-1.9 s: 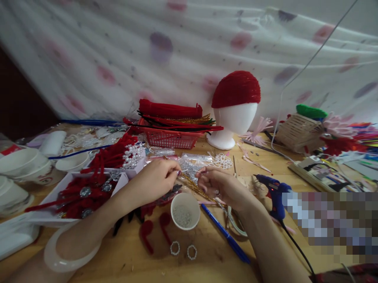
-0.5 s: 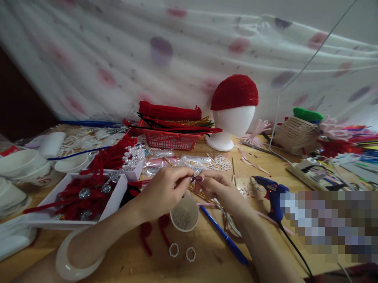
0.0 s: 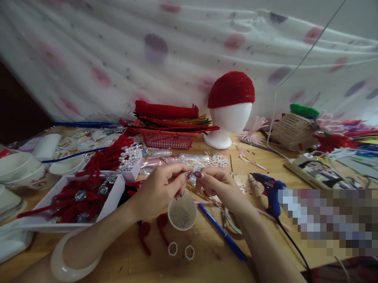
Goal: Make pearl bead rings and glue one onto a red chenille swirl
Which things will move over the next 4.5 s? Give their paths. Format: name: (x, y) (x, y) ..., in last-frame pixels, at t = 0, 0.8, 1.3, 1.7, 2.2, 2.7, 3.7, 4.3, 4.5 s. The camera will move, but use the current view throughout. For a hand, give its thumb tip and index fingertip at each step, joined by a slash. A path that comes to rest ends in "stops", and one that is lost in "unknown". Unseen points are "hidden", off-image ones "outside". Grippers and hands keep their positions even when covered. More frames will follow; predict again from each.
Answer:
left hand: (190, 175)/(198, 178) (196, 178)/(197, 187) (195, 184)/(196, 190) (197, 185)/(199, 183) (192, 178)/(194, 187) (190, 173)/(192, 183) (194, 180)/(194, 187) (197, 180)/(196, 182) (197, 178)/(195, 181)
right hand: (196, 172)/(197, 192) (200, 167)/(201, 182) (197, 174)/(196, 176) (198, 171)/(197, 175) (197, 168)/(198, 173) (196, 175)/(191, 168) (196, 170)/(199, 176) stops

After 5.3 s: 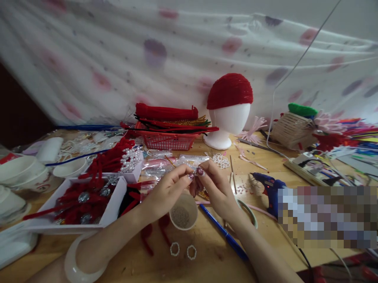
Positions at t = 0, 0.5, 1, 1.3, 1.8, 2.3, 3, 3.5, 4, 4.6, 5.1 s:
pearl bead ring on thin wire: (195, 172) (195, 173) (192, 176) (192, 180) (192, 186) (196, 188) (191, 185) (190, 178) (190, 178) (196, 189) (195, 193)
left hand: (194, 175)/(196, 183) (194, 174)/(195, 179) (191, 176)/(189, 183) (189, 179)/(186, 185) (191, 186)/(191, 195) (191, 188)/(192, 195) (190, 184)/(183, 191) (186, 179)/(179, 189) (185, 181)/(182, 189) (196, 189)/(191, 197) (197, 195)/(194, 203)
right hand: (198, 171)/(198, 181) (198, 172)/(202, 186) (193, 176)/(194, 184) (194, 178)/(189, 178) (194, 182)/(192, 186) (195, 187)/(192, 187) (193, 186)/(188, 183) (199, 173)/(196, 179) (196, 175)/(193, 180) (196, 192)/(192, 187) (196, 194)/(194, 195)

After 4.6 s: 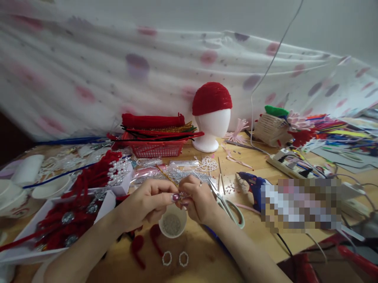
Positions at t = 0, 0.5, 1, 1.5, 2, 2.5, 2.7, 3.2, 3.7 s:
pearl bead ring on thin wire: (181, 196) (180, 200) (178, 198) (183, 190) (182, 193) (182, 194) (183, 188) (181, 185) (185, 192)
left hand: (179, 196)/(177, 204) (180, 201)/(179, 210) (178, 201)/(176, 209) (173, 194)/(175, 207) (176, 196)/(181, 202) (175, 198)/(171, 217) (175, 192)/(178, 202) (175, 187)/(175, 194) (177, 199)/(177, 212)
right hand: (180, 198)/(177, 194) (180, 200)/(180, 202) (180, 198)/(181, 208) (187, 175)/(189, 198) (184, 193)/(176, 191) (183, 188)/(189, 203) (191, 174)/(189, 189) (184, 178)/(184, 188) (179, 177)/(191, 194)

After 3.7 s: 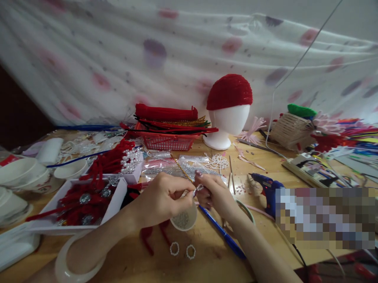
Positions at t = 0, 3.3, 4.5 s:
pearl bead ring on thin wire: (199, 188) (179, 177) (177, 146)
left hand: (191, 194)/(190, 208) (178, 172)/(176, 183) (174, 147)/(177, 151)
right hand: (194, 173)/(205, 191) (189, 178)/(184, 160) (182, 143)/(182, 141)

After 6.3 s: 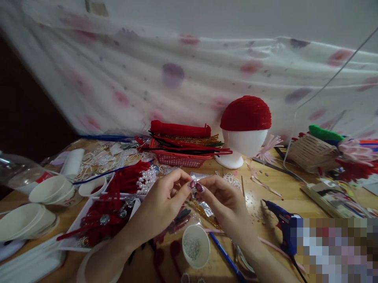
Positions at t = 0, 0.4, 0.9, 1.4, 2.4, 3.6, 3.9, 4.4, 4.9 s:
pearl bead ring on thin wire: (193, 185) (197, 189) (199, 192) (200, 196) outside outside (199, 262) (202, 197) (202, 177)
left hand: (194, 184)/(194, 189) (195, 190)/(196, 192) (196, 192)/(192, 195) (199, 199)/(191, 200) outside outside (189, 255)/(198, 263) (192, 200)/(201, 203) (189, 185)/(198, 176)
right hand: (197, 188)/(195, 189) (201, 184)/(205, 187) (206, 197)/(199, 190) (203, 199)/(197, 193) outside (207, 278)/outside (202, 248)/(213, 278) (207, 189)/(218, 216) (207, 170)/(211, 194)

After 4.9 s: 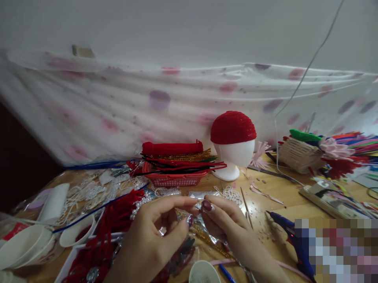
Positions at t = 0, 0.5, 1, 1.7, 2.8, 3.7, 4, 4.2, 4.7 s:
pearl bead ring on thin wire: (199, 206) (200, 212) (199, 205) (201, 207) (199, 210) (194, 209) (191, 208) (195, 213) (204, 201)
left hand: (187, 218)/(195, 205) (197, 220)/(198, 228) (187, 208)/(196, 209) (190, 209)/(199, 208) (183, 209)/(195, 207) (183, 203)/(187, 209) (185, 204)/(189, 208) (191, 207)/(194, 212) (194, 208)/(197, 203)
right hand: (202, 201)/(211, 225) (205, 201)/(219, 225) (202, 203)/(215, 226) (205, 202)/(217, 226) (203, 216)/(221, 231) (198, 206)/(202, 228) (193, 208)/(187, 221) (198, 212)/(193, 217) (208, 196)/(204, 197)

